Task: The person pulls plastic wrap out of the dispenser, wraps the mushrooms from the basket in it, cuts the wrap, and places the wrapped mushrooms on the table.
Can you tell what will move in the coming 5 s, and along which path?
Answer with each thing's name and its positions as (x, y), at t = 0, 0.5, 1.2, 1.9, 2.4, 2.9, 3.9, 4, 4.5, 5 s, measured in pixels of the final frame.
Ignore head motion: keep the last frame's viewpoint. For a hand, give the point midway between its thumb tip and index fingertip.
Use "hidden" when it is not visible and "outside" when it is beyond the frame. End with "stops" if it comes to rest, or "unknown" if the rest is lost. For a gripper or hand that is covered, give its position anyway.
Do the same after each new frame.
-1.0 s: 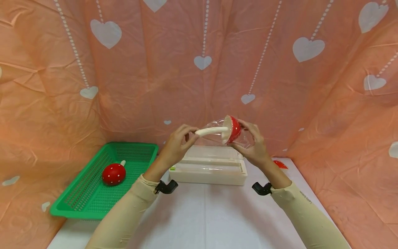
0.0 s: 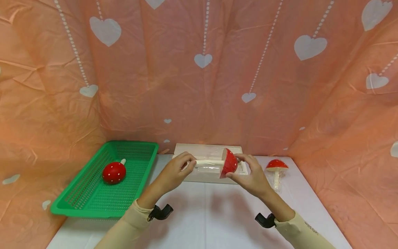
red-capped toy mushroom: (221, 163) (218, 183) (213, 194) (213, 191) (213, 189) (215, 185) (213, 186) stops
clear plastic wrap sheet: (211, 167) (207, 178) (205, 190) (206, 188) (206, 188) (207, 184) (206, 186) stops
left hand: (194, 165) (191, 186) (191, 198) (190, 196) (190, 194) (192, 188) (195, 191) (195, 192) (195, 194) (190, 192)
right hand: (228, 166) (222, 186) (218, 197) (220, 187) (214, 192) (216, 188) (215, 187) stops

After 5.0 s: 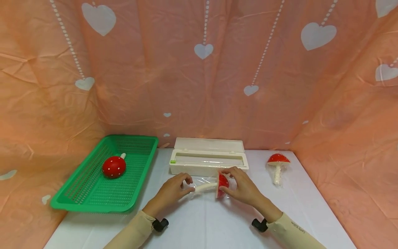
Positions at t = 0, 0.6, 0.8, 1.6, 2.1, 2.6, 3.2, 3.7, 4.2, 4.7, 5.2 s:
red-capped toy mushroom: (215, 186) (213, 195) stops
clear plastic wrap sheet: (206, 183) (203, 184) (203, 184) (201, 185) (196, 189) stops
left hand: (190, 187) (172, 167) (169, 164) (173, 165) stops
right hand: (218, 180) (221, 174) (222, 172) (211, 164) (202, 161) (197, 159) (190, 157) (180, 160) (177, 161) stops

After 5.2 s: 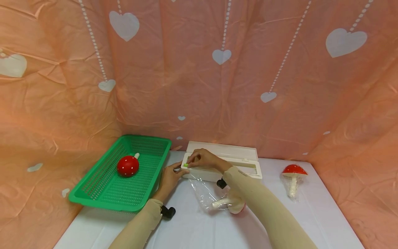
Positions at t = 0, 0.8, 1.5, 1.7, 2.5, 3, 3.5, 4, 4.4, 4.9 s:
clear plastic wrap sheet: (211, 194) (211, 194) (211, 194) (211, 194) (211, 194) (211, 194) (211, 194) (211, 194) (211, 194) (214, 206)
green slide cutter: (187, 165) (187, 165) (188, 165) (188, 166) (222, 170) (233, 172) (254, 175) (259, 175) stops
right hand: (186, 166) (188, 167) (190, 168) (190, 168) (223, 172) (236, 173) (258, 177) (261, 177) (261, 191) (254, 214)

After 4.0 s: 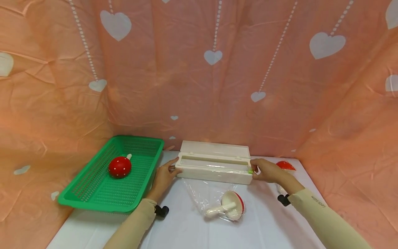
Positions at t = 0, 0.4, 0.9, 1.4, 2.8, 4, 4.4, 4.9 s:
red-capped toy mushroom: (228, 207) (228, 207) (228, 207) (228, 207) (221, 193) (224, 198) stops
clear plastic wrap sheet: (211, 199) (211, 199) (210, 196) (207, 193) (212, 190) (216, 197) stops
left hand: (178, 164) (177, 165) (176, 172) (178, 173) (210, 201) (207, 206) (205, 206) (202, 195)
right hand: (253, 174) (252, 187) (246, 209) (234, 198) (223, 193) (221, 204) stops

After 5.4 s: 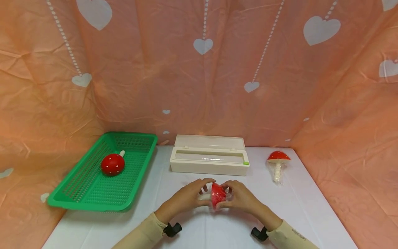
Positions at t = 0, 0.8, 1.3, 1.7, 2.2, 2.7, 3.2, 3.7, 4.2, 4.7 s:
left hand: (211, 195) (213, 196) (212, 196) (211, 196) (209, 195) (209, 195) (211, 193) (192, 181) (192, 183) (205, 196)
right hand: (216, 199) (234, 190) (225, 189) (219, 191) (220, 195) (219, 194) (216, 196) (217, 197) (217, 196) (216, 194)

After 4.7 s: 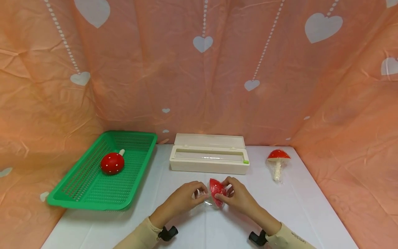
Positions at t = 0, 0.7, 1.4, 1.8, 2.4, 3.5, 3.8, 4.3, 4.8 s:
clear plastic wrap sheet: (209, 196) (209, 194) (208, 195) (208, 196) (210, 202) (214, 202) (215, 202) (215, 200) (216, 198)
left hand: (205, 195) (204, 195) (201, 200) (201, 202) (205, 177) (211, 183) (211, 183) (214, 180) (214, 180)
right hand: (216, 193) (216, 192) (217, 188) (217, 188) (217, 187) (217, 212) (214, 210) (218, 208) (219, 213)

